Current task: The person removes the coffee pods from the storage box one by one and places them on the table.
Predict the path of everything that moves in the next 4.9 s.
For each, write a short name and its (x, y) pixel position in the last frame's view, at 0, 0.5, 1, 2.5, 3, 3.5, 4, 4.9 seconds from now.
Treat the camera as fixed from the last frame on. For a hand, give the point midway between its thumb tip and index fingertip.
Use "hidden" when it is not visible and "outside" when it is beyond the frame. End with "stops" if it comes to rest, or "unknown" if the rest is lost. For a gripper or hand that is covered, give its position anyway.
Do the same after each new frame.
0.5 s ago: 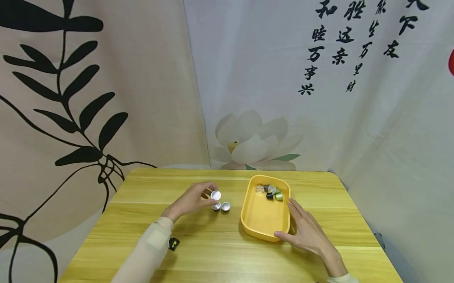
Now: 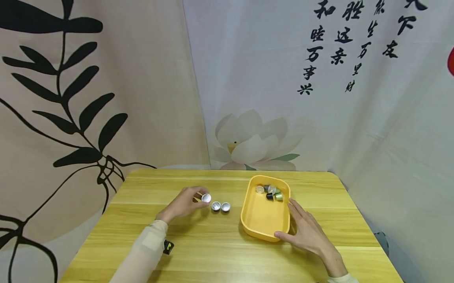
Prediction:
left hand: (205, 200) (204, 204) (204, 206) (204, 206) (204, 201) (209, 195) (225, 190) (260, 192)

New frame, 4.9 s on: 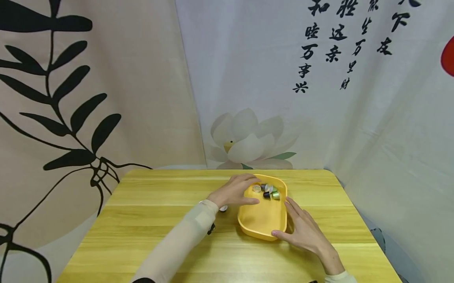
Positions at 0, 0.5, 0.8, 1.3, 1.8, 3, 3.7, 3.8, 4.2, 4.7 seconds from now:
black coffee pod: (267, 195) (267, 195) (267, 195) (266, 194) (264, 198) (263, 197) (254, 195) (251, 195) (240, 196) (224, 196)
left hand: (256, 191) (265, 193) (265, 194) (266, 198) (264, 201) (263, 198) (252, 197) (250, 197) (239, 198) (223, 198)

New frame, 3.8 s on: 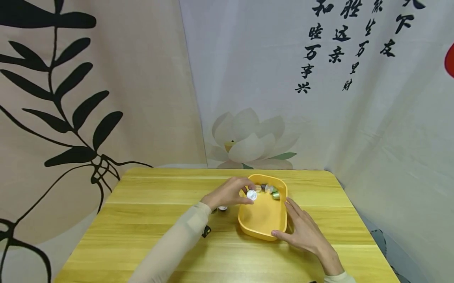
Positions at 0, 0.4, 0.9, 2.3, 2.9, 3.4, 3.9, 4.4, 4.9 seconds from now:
black coffee pod: (252, 195) (241, 196) (224, 195) (191, 198) (190, 201) stops
left hand: (251, 197) (239, 197) (224, 197) (191, 199) (189, 204) stops

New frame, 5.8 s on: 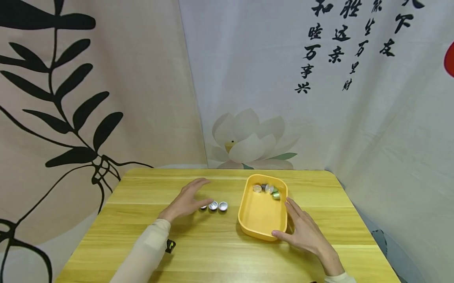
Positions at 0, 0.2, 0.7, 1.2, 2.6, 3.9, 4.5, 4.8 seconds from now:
copper coffee pod: (257, 189) (257, 189) (257, 189) (257, 189) (259, 195) (256, 185) (248, 186) (244, 188)
left hand: (208, 190) (219, 188) (244, 187) (255, 188) (257, 195) (256, 184) (246, 188) (243, 189)

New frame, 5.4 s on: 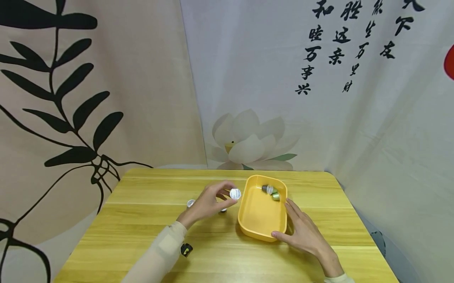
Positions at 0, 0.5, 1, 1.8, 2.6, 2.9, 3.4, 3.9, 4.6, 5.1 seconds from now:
copper coffee pod: (235, 194) (224, 198) (222, 209) (220, 218) stops
left hand: (233, 195) (222, 199) (220, 211) (218, 221) (218, 220) (216, 219) (219, 201) (242, 196) (261, 191) (263, 189)

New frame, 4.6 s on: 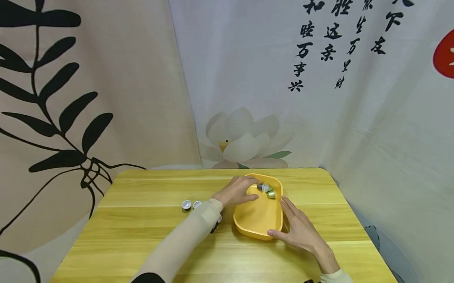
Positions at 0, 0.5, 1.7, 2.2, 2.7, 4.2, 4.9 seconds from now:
dark brown coffee pod: (262, 187) (262, 187) (260, 190) (260, 190) (260, 191) (242, 189) (213, 200)
left hand: (255, 189) (258, 188) (260, 192) (260, 193) (260, 191) (240, 191) (211, 202)

